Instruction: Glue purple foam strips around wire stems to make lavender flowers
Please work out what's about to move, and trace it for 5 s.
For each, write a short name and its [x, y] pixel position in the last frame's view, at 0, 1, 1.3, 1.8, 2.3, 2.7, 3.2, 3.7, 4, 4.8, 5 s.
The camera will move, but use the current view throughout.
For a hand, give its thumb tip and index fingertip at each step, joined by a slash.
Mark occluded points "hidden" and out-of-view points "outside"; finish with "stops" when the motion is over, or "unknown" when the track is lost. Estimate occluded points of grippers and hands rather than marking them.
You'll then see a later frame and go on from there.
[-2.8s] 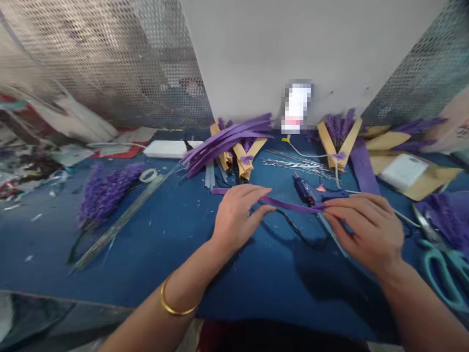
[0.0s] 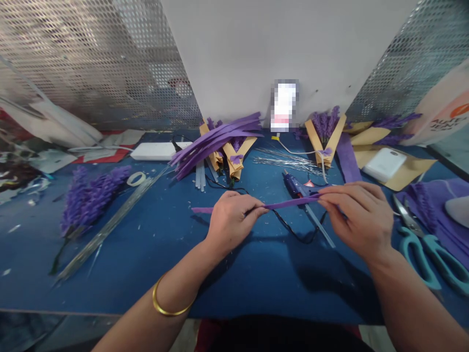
long purple foam strip: [273, 206] [266, 197] [267, 200] [264, 202] [261, 197] [252, 196] [239, 189] [273, 214] [273, 215] [268, 208] [265, 203]
left hand: [267, 209]/[266, 213] [259, 200]/[258, 202] [263, 205]/[260, 208] [259, 207]/[257, 210] [254, 202]/[253, 206] [244, 199]/[247, 197] [231, 189]/[240, 173] [271, 214]/[275, 215] [272, 216]/[275, 215] [267, 211]/[267, 212] [262, 206]/[262, 209]
right hand: [324, 201]/[323, 203] [321, 195]/[321, 195] [321, 194]/[321, 194] [316, 195]/[317, 195] [315, 199]/[315, 200] [310, 203]/[309, 203] [287, 199]/[286, 200] [284, 219]/[280, 219] [283, 218]/[282, 217] [292, 207]/[290, 208] [299, 198]/[297, 198]

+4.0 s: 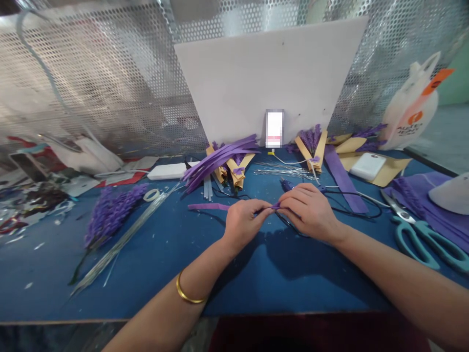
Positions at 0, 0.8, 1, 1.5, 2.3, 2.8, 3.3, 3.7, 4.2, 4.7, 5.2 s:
long purple foam strip: [273, 208] [268, 203] [265, 199] [267, 193] [264, 170] [251, 195] [256, 193] [254, 196] stops
blue hot glue gun: [288, 187] [288, 187] [288, 187] [288, 187] [288, 187] [288, 187] [288, 187] [288, 187] [298, 191] [302, 176] [299, 182]
left hand: [272, 209]/[275, 210] [267, 205]/[267, 208] [262, 202]/[263, 206] [255, 201]/[251, 208] [215, 168]/[219, 169] [253, 187]/[254, 191] [260, 195]/[262, 198] [254, 191]/[257, 195] [251, 190]/[254, 193] stops
right hand: [281, 209]/[280, 209] [287, 199]/[286, 201] [292, 191]/[291, 193] [305, 177]/[307, 182] [300, 181]/[302, 186] [272, 222]/[263, 215] [275, 218]/[265, 212] [284, 208]/[274, 203] [313, 194]/[298, 188] [308, 182]/[291, 183] [289, 193]/[287, 191]

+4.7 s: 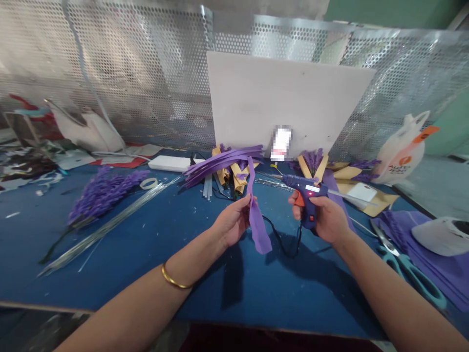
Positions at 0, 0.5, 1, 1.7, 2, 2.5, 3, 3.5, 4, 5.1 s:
blue hot glue gun: [306, 193] [304, 198] [296, 208] [290, 215] stops
right hand: [310, 199]/[294, 198] [291, 206]/[289, 204] [287, 214]/[283, 220] [280, 225]/[284, 224] [277, 227]/[283, 224] [278, 226]/[286, 225] [279, 226]/[288, 225] [279, 226]/[289, 226] [279, 227]/[291, 228] [279, 230]/[293, 230]

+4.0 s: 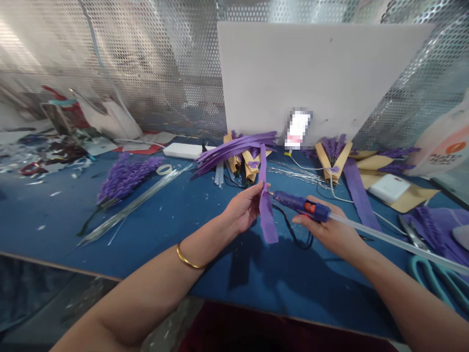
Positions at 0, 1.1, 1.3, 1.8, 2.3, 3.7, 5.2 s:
long purple foam strip: [264, 192] [261, 190] [261, 190] [260, 189] [259, 188] [271, 193] [282, 201]
blue hot glue gun: [305, 207] [304, 210] [302, 210] [303, 211] [303, 214] [309, 199] [309, 199]
left hand: [263, 183]/[269, 186] [260, 181]/[265, 183] [260, 181]/[265, 183] [257, 179]/[262, 181] [257, 177]/[261, 179] [271, 185]/[267, 186] [288, 212]/[286, 207]
right hand: [293, 218]/[306, 219] [293, 220]/[308, 222] [293, 221]/[308, 224] [292, 223]/[308, 224] [293, 224]/[304, 225] [313, 202]/[304, 189] [314, 205]/[316, 208]

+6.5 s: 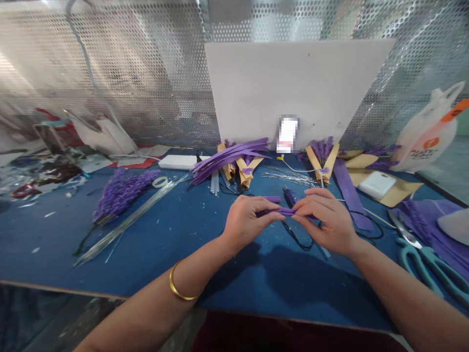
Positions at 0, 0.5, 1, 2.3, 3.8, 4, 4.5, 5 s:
long purple foam strip: [281, 211] [283, 213] [284, 216] [282, 209] [252, 199] [259, 208] [262, 214] [262, 214]
left hand: [284, 217]/[284, 211] [283, 215]/[282, 216] [286, 217]/[283, 219] [280, 212]/[281, 214] [244, 178]/[244, 171] [279, 207]/[277, 198] [282, 214]/[285, 216] [285, 215]/[286, 219]
right hand: [295, 218]/[297, 220] [293, 219]/[295, 222] [291, 221]/[295, 223] [304, 205]/[307, 208] [311, 192]/[314, 197] [299, 205]/[301, 208] [291, 217]/[293, 218] [293, 215]/[293, 217]

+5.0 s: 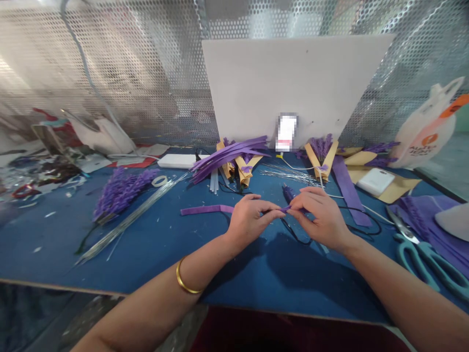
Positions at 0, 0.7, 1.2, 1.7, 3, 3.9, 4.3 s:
long purple foam strip: [260, 211] [260, 208] [272, 204] [272, 203] [278, 200] [262, 174] [255, 181]
left hand: [283, 212]/[284, 216] [276, 207]/[274, 215] [274, 205]/[271, 214] [273, 207]/[268, 214] [271, 207]/[262, 215] [219, 168]/[225, 172] [263, 194]/[267, 198]
right hand: [291, 212]/[291, 214] [302, 198]/[306, 203] [309, 189]/[312, 194] [314, 185]/[317, 189] [333, 175]/[336, 178] [301, 190]/[300, 187] [278, 224]/[271, 207]

